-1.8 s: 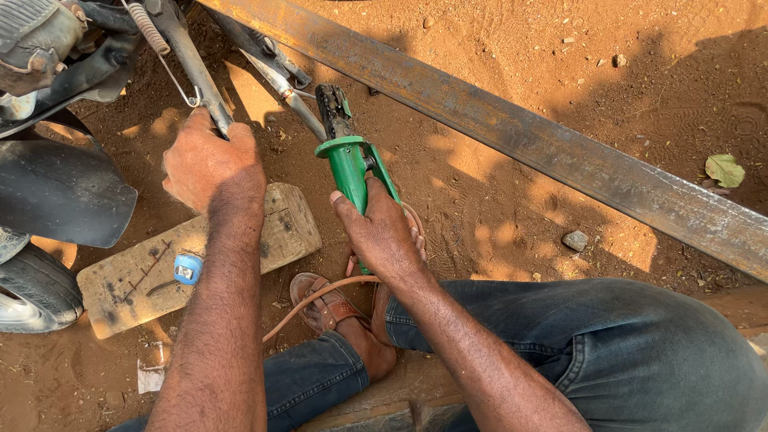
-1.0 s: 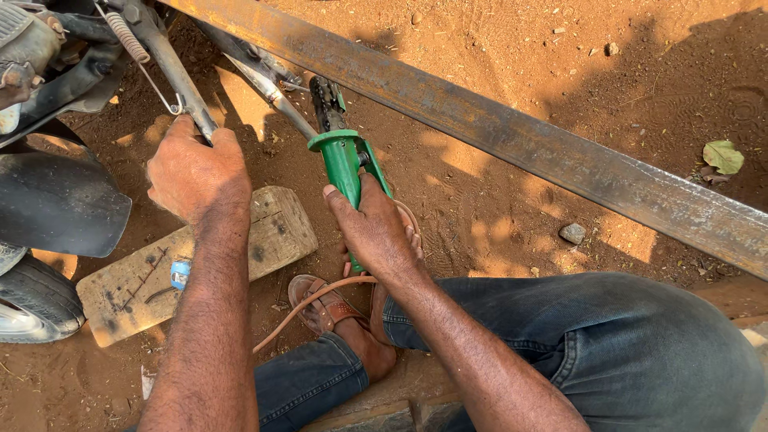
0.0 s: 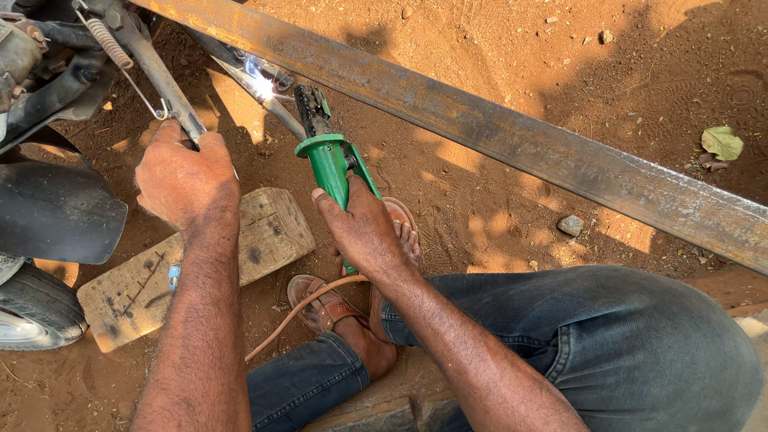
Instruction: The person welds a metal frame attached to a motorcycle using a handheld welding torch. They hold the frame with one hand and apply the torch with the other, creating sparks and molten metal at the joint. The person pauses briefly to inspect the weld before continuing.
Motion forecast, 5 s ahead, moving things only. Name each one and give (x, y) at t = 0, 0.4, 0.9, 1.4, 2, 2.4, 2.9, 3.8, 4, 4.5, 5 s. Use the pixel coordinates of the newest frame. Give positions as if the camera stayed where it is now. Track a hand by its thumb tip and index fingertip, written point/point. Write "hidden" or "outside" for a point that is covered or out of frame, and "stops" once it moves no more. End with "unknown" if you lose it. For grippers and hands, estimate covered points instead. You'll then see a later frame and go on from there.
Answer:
left hand: (208, 138)/(183, 127) (206, 140)/(181, 133) (192, 144)/(170, 131) (191, 145)/(166, 131) (190, 146)/(165, 133) (189, 145)/(163, 133) (191, 146)/(165, 130) (189, 146)/(163, 132) (190, 146)/(163, 132) (188, 144)/(163, 131) (189, 145)/(168, 135)
right hand: (319, 195)/(343, 180) (321, 184)/(341, 178) (306, 192)/(332, 177) (306, 195)/(333, 178) (308, 184)/(332, 174) (304, 190)/(332, 174) (303, 188)/(324, 179) (301, 190)/(323, 180) (302, 191)/(326, 179) (305, 184)/(331, 174) (299, 191)/(323, 180)

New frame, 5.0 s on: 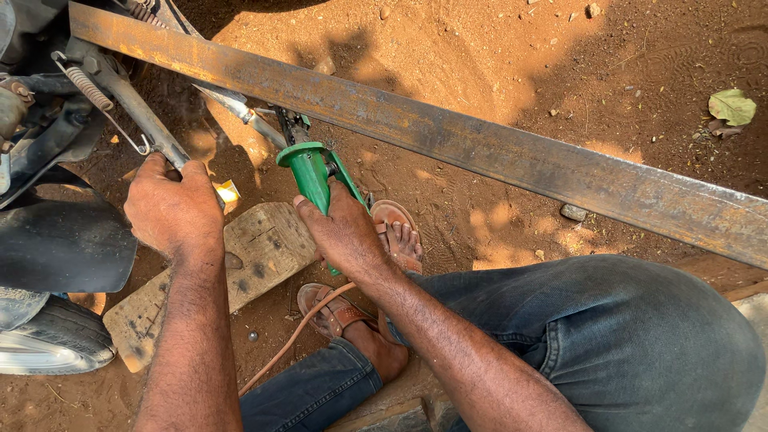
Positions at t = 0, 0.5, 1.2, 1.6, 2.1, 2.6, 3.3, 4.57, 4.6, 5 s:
green welding electrode holder: (308, 168) (307, 170) (309, 168) (308, 169) (332, 152) (443, 167) (440, 190) stops
red-handled pliers: hidden hidden hidden hidden hidden (371, 225) (371, 225) (363, 244) (361, 243) (337, 153)
left hand: (191, 168)/(171, 161) (191, 168)/(169, 160) (190, 169)/(166, 159) (191, 169)/(168, 161) (203, 166)/(180, 158) (261, 240)/(241, 229) (273, 279)/(245, 275) (275, 281)/(231, 301) (275, 280)/(232, 300) (280, 272)/(237, 290)
right hand: (299, 201)/(323, 188) (298, 205)/(322, 192) (300, 201)/(329, 185) (299, 205)/(330, 186) (330, 184)/(347, 179) (449, 176)/(473, 179) (435, 190)/(439, 169) (395, 198)/(404, 170) (394, 199)/(404, 170) (395, 103)/(407, 96)

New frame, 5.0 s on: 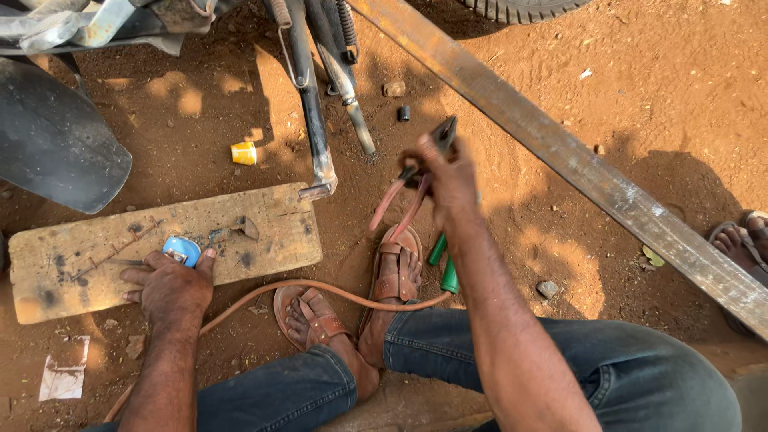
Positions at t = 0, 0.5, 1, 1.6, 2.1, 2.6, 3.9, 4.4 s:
red-handled pliers: (420, 172) (337, 185) (350, 140) (382, 132) (387, 139) (360, 149) (409, 120) (384, 132)
left hand: (211, 256)/(144, 260) (209, 255)/(139, 261) (207, 255)/(137, 258) (204, 256)/(136, 260) (199, 256)/(127, 260) (192, 257)/(121, 261) (170, 259)/(96, 261) (152, 262)/(72, 268)
right hand: (422, 146)/(429, 144) (318, 201)/(339, 156) (338, 166)/(338, 170) (358, 157)/(372, 154) (383, 174)/(403, 137) (351, 194)/(356, 173) (373, 154)/(384, 117) (366, 163)/(351, 126)

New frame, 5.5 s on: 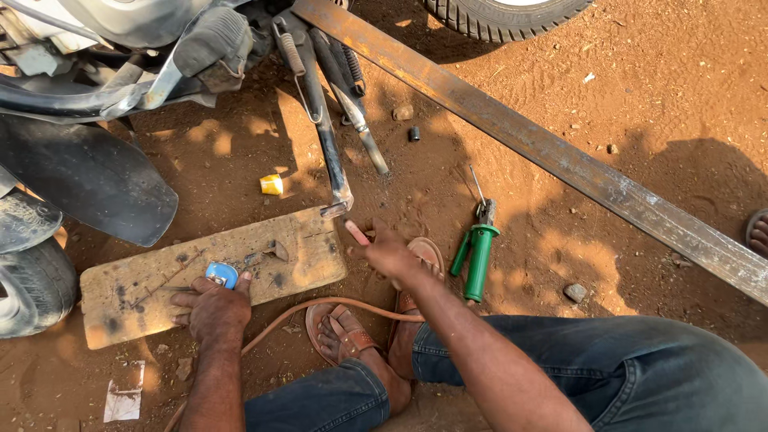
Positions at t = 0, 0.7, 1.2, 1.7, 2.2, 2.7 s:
green welding electrode holder: (481, 245) (500, 222) (504, 186) (455, 234) (400, 170) (406, 167)
red-handled pliers: (356, 232) (374, 229) (374, 229) (374, 229) (374, 229) hidden
left hand: (247, 276)/(185, 283) (297, 239)/(243, 243) (302, 227)/(248, 233) (297, 237)/(257, 231) unknown
right hand: (350, 248)/(365, 224) (482, 218)/(485, 231) (523, 181)/(487, 183) (490, 236)/(463, 238) (430, 168)/(424, 175) (425, 163)/(420, 168)

